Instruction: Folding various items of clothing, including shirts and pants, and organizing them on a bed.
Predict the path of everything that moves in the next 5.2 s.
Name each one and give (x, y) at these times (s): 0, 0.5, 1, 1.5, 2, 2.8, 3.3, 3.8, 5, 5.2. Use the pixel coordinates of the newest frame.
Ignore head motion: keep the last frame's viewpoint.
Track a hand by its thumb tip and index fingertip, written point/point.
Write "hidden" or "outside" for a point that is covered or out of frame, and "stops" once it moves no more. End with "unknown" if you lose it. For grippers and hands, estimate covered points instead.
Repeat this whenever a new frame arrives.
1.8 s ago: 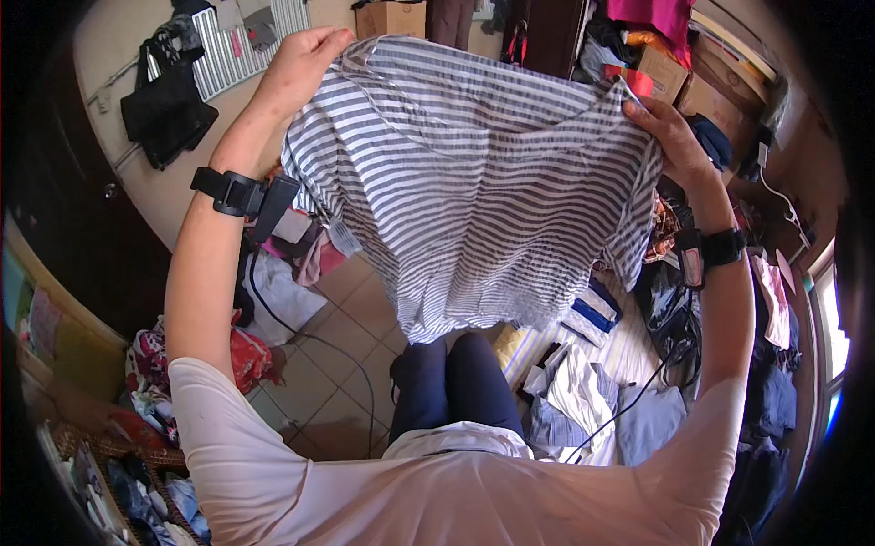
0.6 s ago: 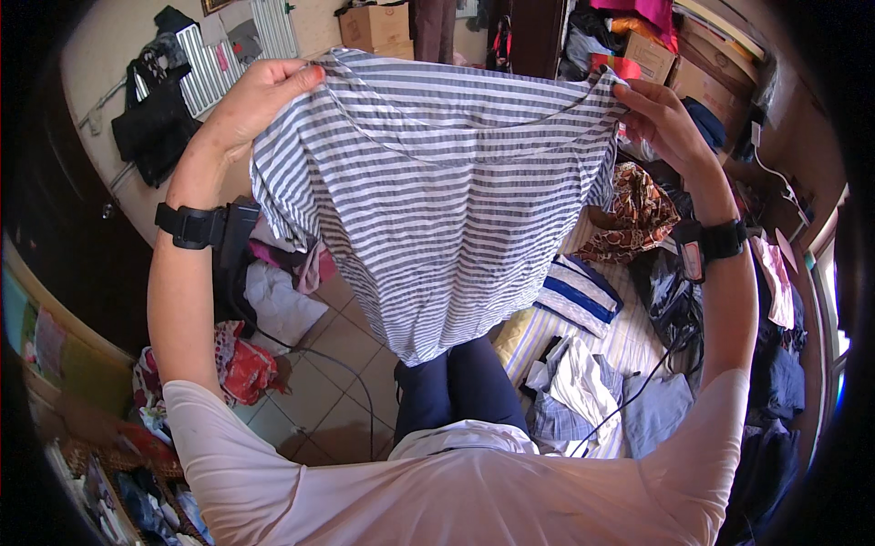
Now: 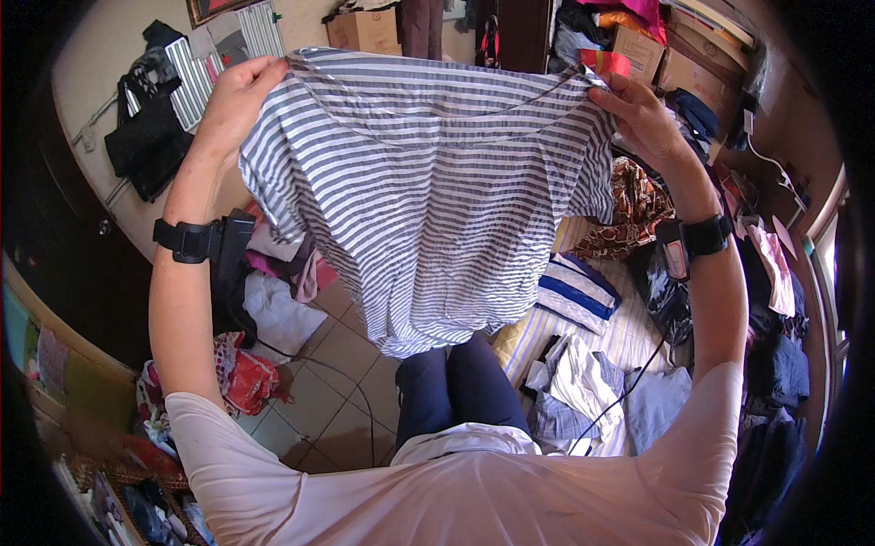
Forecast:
grey and white striped shirt: (431, 195) (439, 195) (435, 190) (428, 197) (437, 209) (435, 196) (435, 207) (404, 212) (412, 183) (410, 176)
left hand: (282, 64)/(300, 70) (310, 73)/(319, 87) (309, 67)/(320, 77) (327, 82)/(324, 85) (318, 80)/(328, 76) (310, 79)/(319, 90) (406, 77)/(413, 88) (395, 102)/(423, 66) (342, 73)/(349, 79) (327, 87)/(331, 91)
right hand: (595, 88)/(585, 88) (595, 92)/(591, 96) (595, 108)/(589, 110) (601, 105)/(591, 95) (598, 73)/(587, 74) (609, 78)/(603, 75) (482, 74)/(458, 84) (450, 46)/(441, 49) (470, 77)/(481, 66) (485, 99)/(490, 73)

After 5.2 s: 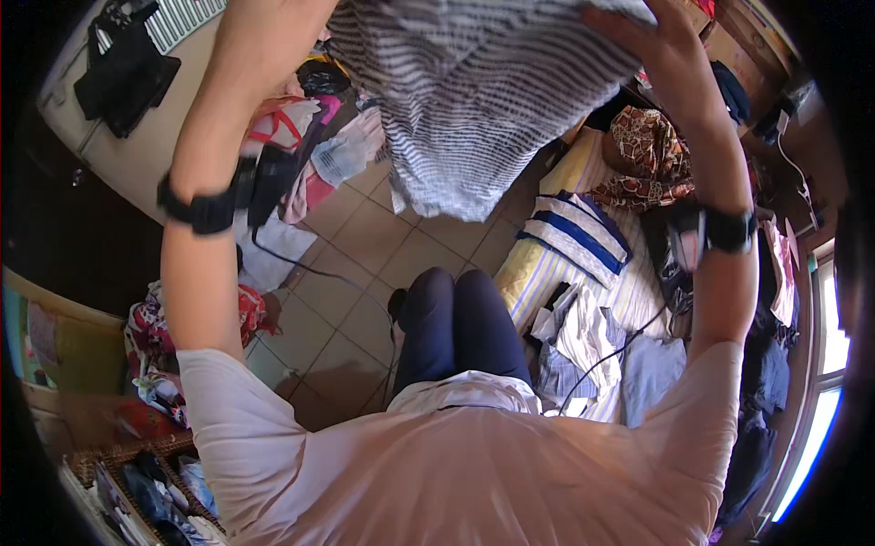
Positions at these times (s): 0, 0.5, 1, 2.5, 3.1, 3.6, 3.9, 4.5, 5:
grey and white striped shirt: (472, 96) (479, 371) (471, 338) (467, 326) (456, 323) (456, 312) (514, 249) (578, 228) (578, 228)
cream T-shirt: (588, 332) (588, 332) (588, 332) (588, 332) (588, 332) (588, 332) (588, 332) (578, 329) (543, 338)
left hand: outside (422, 489)/(422, 468) (427, 318)/(431, 311) (429, 319)/(420, 302) (451, 340)/(452, 311) (422, 344)/(433, 317) (466, 264)/(492, 241) (515, 328)/(523, 311) (529, 312)/(538, 325)
right hand: (586, 21)/outside (570, 451)/(531, 439) (525, 323)/(527, 286) (527, 307)/(520, 306) (508, 333)/(521, 313) (492, 313)/(501, 306) (555, 255)/(562, 245) (584, 357)/(600, 345) (546, 339)/(543, 328)

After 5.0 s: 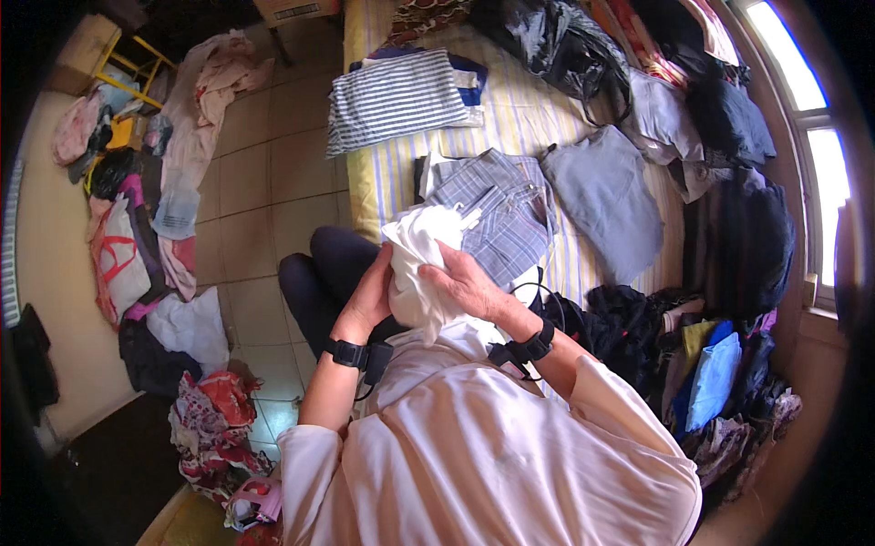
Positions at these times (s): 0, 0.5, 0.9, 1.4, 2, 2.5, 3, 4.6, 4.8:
cream T-shirt: (424, 266) (337, 271) (319, 285) (276, 272) (313, 287) (339, 271) (314, 237) (103, 298) (59, 363)
left hand: (392, 244)/(418, 242) (303, 276)/(307, 244) (258, 284)/(275, 249) (237, 271)/(246, 233) (267, 264)/(269, 245) (342, 329)/(323, 305) (259, 271)/(259, 252) unknown
right hand: (427, 268)/(420, 250) (396, 295)/(380, 273) (388, 256)/(379, 249) (338, 228)/(330, 227) (318, 176)/(307, 196) (402, 294)/(380, 276) (333, 154)/(332, 151) unknown

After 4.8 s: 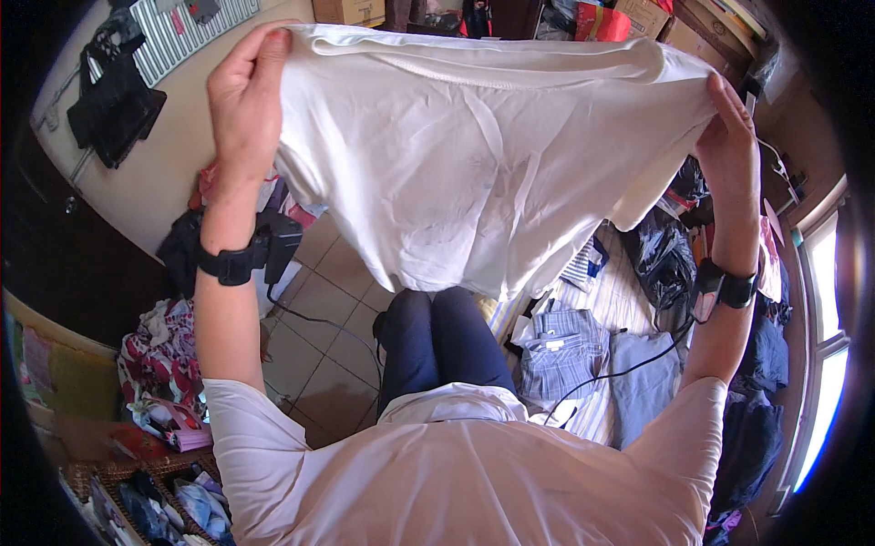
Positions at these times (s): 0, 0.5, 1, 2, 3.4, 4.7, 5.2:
cream T-shirt: (479, 157) (473, 204) (469, 193) (533, 206) (560, 248) stops
blue-grey plaid pants: (562, 351) (562, 351) (562, 351) (562, 351) (562, 351) (564, 353) (559, 321)
left hand: (284, 32)/(301, 26) (382, 84)/(387, 102) (493, 101)/(502, 80) (525, 79)/(521, 82) (548, 255)/(552, 228) (547, 395)/(564, 366) (544, 324)/(541, 326)
right hand: (717, 83)/(692, 69) (593, 102)/(577, 108) (553, 54)/(492, 74) (603, 124)/(599, 103) (596, 307)/(600, 287) (577, 387)/(575, 394) (591, 359)/(588, 358)

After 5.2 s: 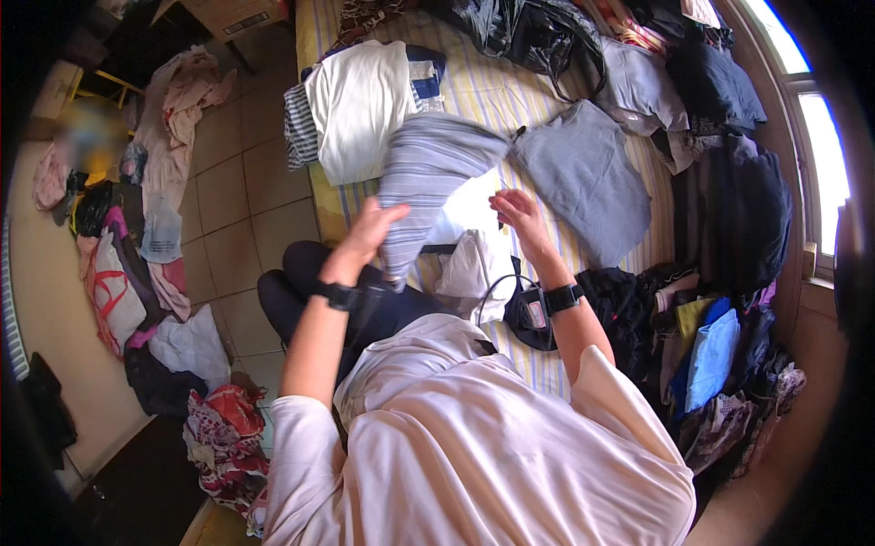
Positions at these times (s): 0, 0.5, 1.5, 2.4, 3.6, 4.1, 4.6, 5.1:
blue-grey plaid pants: (427, 184) (325, 283) (298, 300) stops
folded white pants: (469, 207) (469, 207) (432, 202) (396, 235) (313, 338) (337, 291) (522, 148) (445, 185)
left hand: (407, 209)/(408, 207) (297, 303)/(299, 280) (349, 359)/(344, 332) (328, 332)/(317, 298) (285, 356)/(284, 346) (349, 325)/(347, 302) (404, 254)/(395, 231) (389, 243)/(366, 219)
right hand: (498, 201)/(495, 198) (463, 245)/(471, 219) (435, 245)/(431, 205) (471, 193)/(436, 193) (372, 291)/(362, 266) (379, 286)/(368, 274) (563, 166)/(547, 147) (491, 171)/(482, 153)

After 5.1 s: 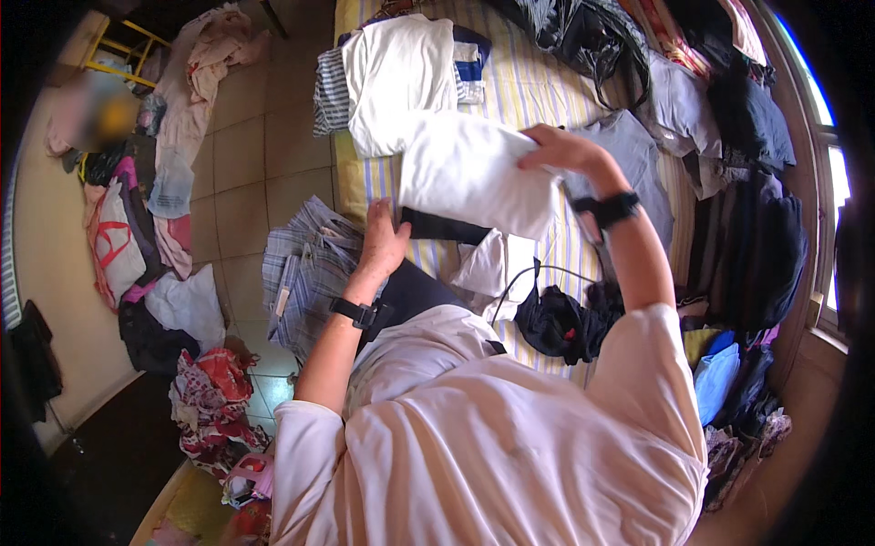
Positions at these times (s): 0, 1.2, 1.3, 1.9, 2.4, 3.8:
folded white pants: (479, 173) hidden hidden (391, 280) stops
white T-shirt: (495, 270) (428, 263) (420, 270) (319, 251) (156, 237) (261, 297)
left hand: (407, 225)/(386, 197) (434, 282)/(403, 217) (426, 290)/(401, 229) (247, 269)/(250, 237) unknown
right hand: (524, 166)/(515, 147) (493, 215)/(456, 206) (478, 218)/(442, 213) (325, 160)/(321, 165) (352, 146)/(346, 123) (251, 260)/(236, 250)

